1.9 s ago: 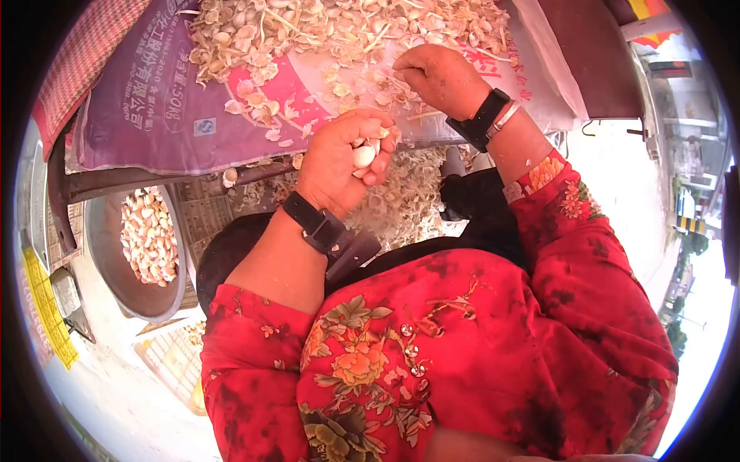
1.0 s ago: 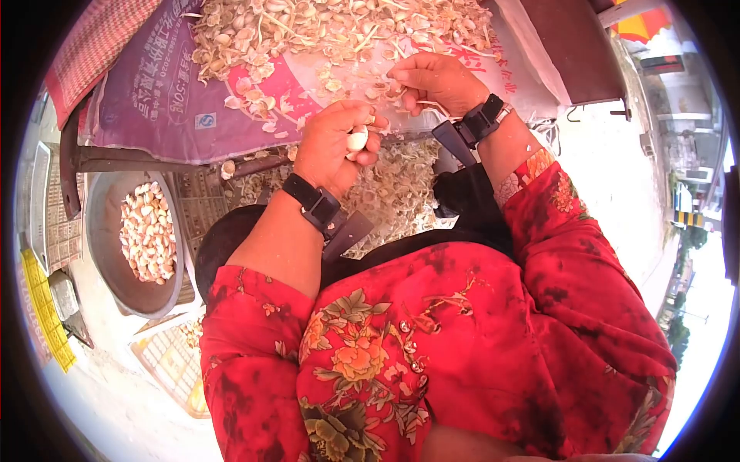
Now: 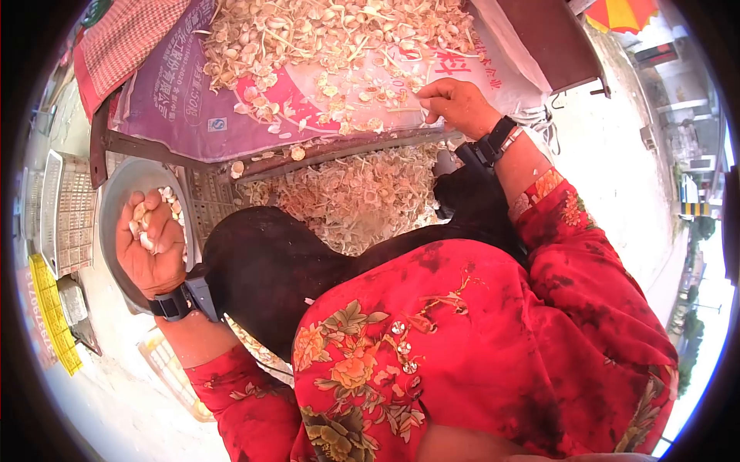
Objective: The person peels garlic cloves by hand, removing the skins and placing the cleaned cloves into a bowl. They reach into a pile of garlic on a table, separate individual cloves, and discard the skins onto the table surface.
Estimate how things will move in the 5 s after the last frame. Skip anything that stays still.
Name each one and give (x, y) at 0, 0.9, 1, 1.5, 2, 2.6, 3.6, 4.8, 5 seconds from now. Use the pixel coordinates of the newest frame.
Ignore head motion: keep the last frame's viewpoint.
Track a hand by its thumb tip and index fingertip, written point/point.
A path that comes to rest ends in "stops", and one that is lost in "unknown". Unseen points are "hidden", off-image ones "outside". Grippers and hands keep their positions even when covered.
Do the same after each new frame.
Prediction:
handful of garlic cloves: hidden hidden hidden (372, 94) (379, 83) hidden (354, 122) (369, 106) (375, 116)
garlic stalk with clove: hidden hidden hidden hidden hidden hidden hidden (393, 34) (393, 57)
left hand: (126, 207)/(138, 199) (264, 70)/(297, 66) (321, 73)/(344, 76) (363, 90)/(371, 107) (360, 78)/(370, 104) (369, 91)/(373, 103) (353, 96)/(368, 112) (372, 83)/(379, 89) (369, 85)/(387, 98)
right hand: (426, 103)/(420, 99) (389, 58)/(388, 51) (387, 62)/(384, 52) (373, 102)/(361, 84) (386, 85)/(376, 78) (518, 191)/(440, 156) (399, 21)/(398, 20) (384, 47)/(374, 44) (383, 62)/(373, 58)

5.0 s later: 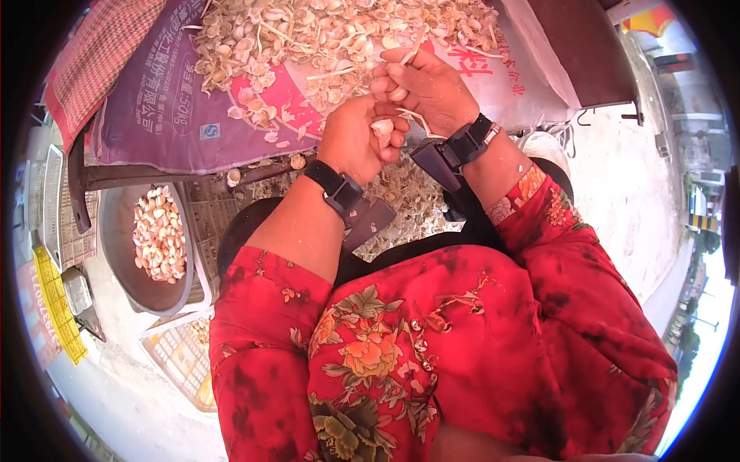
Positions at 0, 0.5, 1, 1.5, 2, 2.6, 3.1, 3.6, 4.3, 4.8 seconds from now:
handful of garlic cloves: (383, 129) (389, 142) (341, 134) (337, 134) (344, 128) (380, 168) (350, 146) (337, 130) (289, 167) hidden
garlic stalk with clove: (406, 60) (388, 105) hidden hidden hidden hidden hidden hidden hidden hidden
white garlic clove: hidden hidden hidden hidden (364, 47) (402, 91) (347, 138) (336, 131) (287, 170) hidden
left hand: (377, 92)/(397, 108) (384, 114)/(397, 119) (337, 106)/(348, 114) (339, 104)/(349, 108) (351, 96)/(359, 100) (397, 143)/(415, 142) (352, 108)/(371, 127) (334, 97)/(350, 101) (289, 126)/(305, 134) (128, 243)/(122, 231)
right hand: (394, 67)/(383, 60) (398, 113)/(383, 100) (381, 45)/(382, 41) (357, 47)/(350, 39) (369, 54)/(364, 40) (414, 84)/(402, 87) (364, 53)/(362, 44) (361, 67)/(364, 71) (393, 153)/(400, 148) (473, 71)/(406, 93)

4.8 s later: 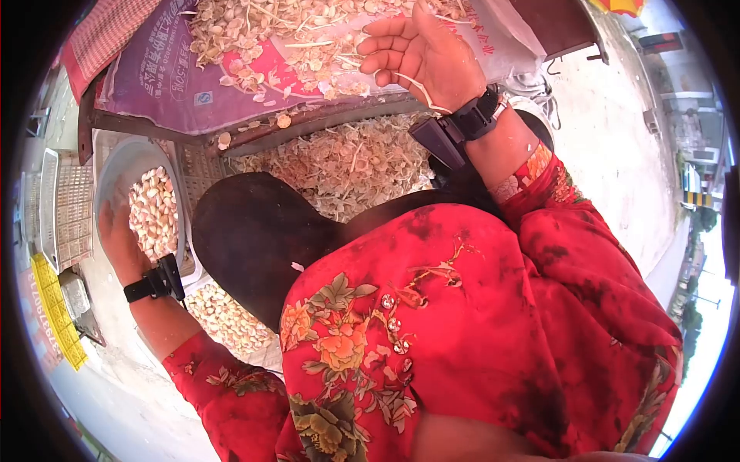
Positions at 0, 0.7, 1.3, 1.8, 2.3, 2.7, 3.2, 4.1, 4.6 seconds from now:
pinkish garlic clove: hidden hidden hidden (357, 36) (345, 74) (353, 83) (358, 80) (337, 82) (318, 84)
left hand: (122, 202)/(116, 196) (363, 103)/(366, 116) (354, 97)/(356, 105) (346, 69)/(350, 71) (342, 75)/(352, 81) (348, 85)/(347, 101) (333, 71)/(343, 91) (334, 79)/(340, 87) (315, 64)/(349, 78)
right hand: (424, 6)/(371, 32) (352, 114)/(335, 85) (359, 42)/(353, 39) (355, 36)/(363, 44) (352, 78)/(348, 70) (352, 90)/(349, 84) (367, 71)/(353, 73) (400, 282)/(310, 307) (330, 66)/(322, 61)

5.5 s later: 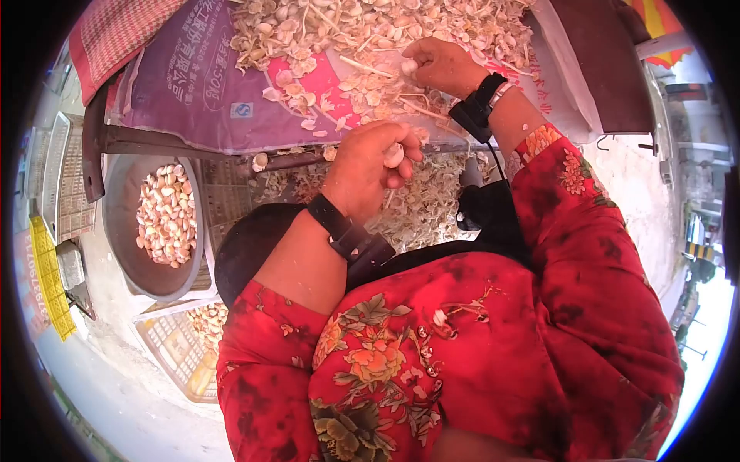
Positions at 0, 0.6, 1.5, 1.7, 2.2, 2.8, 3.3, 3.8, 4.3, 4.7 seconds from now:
handful of garlic cloves: hidden hidden (381, 157) (383, 159) (381, 156) (382, 169) (383, 180) (373, 163) (379, 169) (382, 163)
left hand: (397, 124)/(411, 142) (409, 129)/(417, 129) (384, 132)/(401, 129) (390, 129)/(402, 137) (386, 126)/(396, 129) (400, 140)/(403, 152) (393, 135)/(407, 149) (373, 128)/(388, 135) (387, 132)/(398, 146) (372, 123)/(400, 141)
right hand: (409, 70)/(405, 57) (430, 128)/(419, 108) (444, 148)/(440, 141) (446, 92)/(439, 85) (397, 68)/(400, 65) (408, 152)/(421, 150) (425, 158)/(424, 169) (442, 120)/(428, 108) (376, 72)/(369, 67) (409, 80)/(394, 75)

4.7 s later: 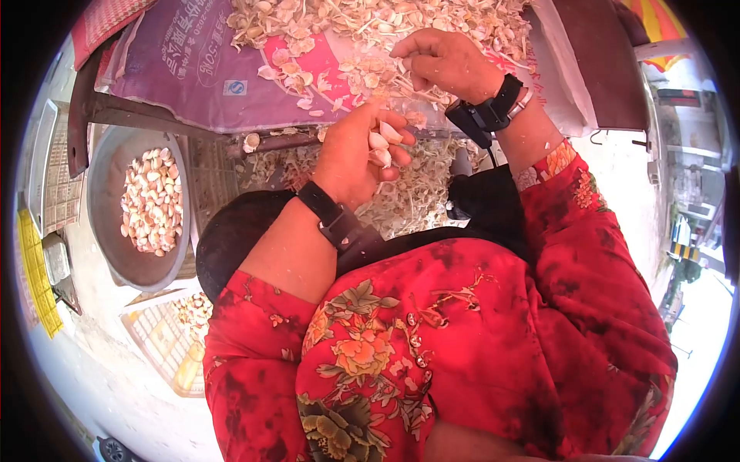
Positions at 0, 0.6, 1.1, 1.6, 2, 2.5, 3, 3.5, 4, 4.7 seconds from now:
handful of garlic cloves: (382, 144) (396, 156) (396, 154) (399, 152) (406, 160) (396, 143) (404, 145) stops
large garlic clove: hidden hidden hidden hidden hidden (451, 20) (451, 20) (444, 27) (582, 100) (495, 71)
loose garlic skins: hidden (393, 87) (393, 87) (393, 87) (393, 87) (346, 82) (329, 110) stops
left hand: (373, 103)/(400, 123) (406, 122)/(416, 143) (407, 121)/(417, 139) (404, 116)/(418, 137) (415, 124)/(424, 149) (402, 102)/(416, 126) (409, 101)/(421, 129) (417, 105)/(425, 128) stops
right hand: (413, 63)/(397, 57) (417, 83)/(415, 71) (432, 81)/(431, 77) (443, 95)/(449, 92) (469, 94)/(470, 74) (361, 116)/(349, 71) (445, 56)/(448, 39) (441, 30)/(442, 32) (574, 115)/(512, 85) (606, 303)/(510, 285)

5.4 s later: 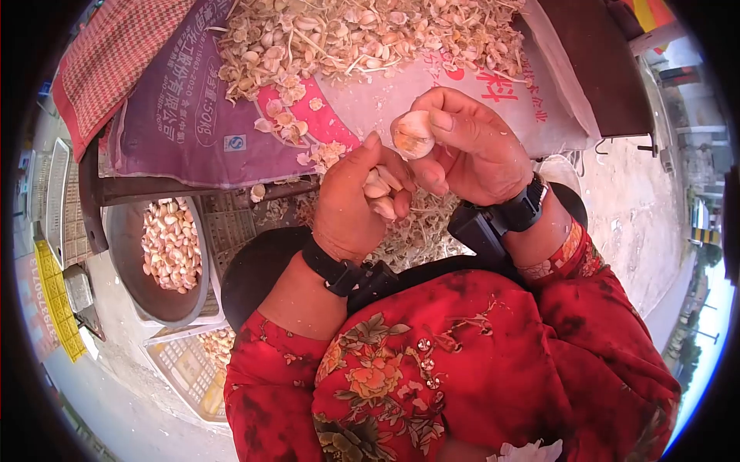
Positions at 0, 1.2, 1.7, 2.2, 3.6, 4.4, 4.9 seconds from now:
handful of garlic cloves: (380, 191) (407, 240) (404, 253) (198, 262) hidden hidden hidden
large garlic clove: (413, 134) (432, 176) (422, 265) (177, 278) hidden hidden hidden
yellowish garlic clove: hidden hidden hidden hidden (418, 78) (415, 138) (394, 162)
left hand: (361, 137)/(406, 152) (430, 202)/(437, 195) (383, 192)/(430, 214) (150, 248)/(186, 218) (380, 127)/(387, 132) (414, 147)/(424, 164) (374, 133)/(403, 160)
right hand: (445, 111)/(420, 122) (446, 145)/(426, 166) (424, 242)/(406, 220) (422, 209)/(408, 201) (421, 75)/(414, 73) (420, 123)/(405, 128) (406, 152)/(391, 147)

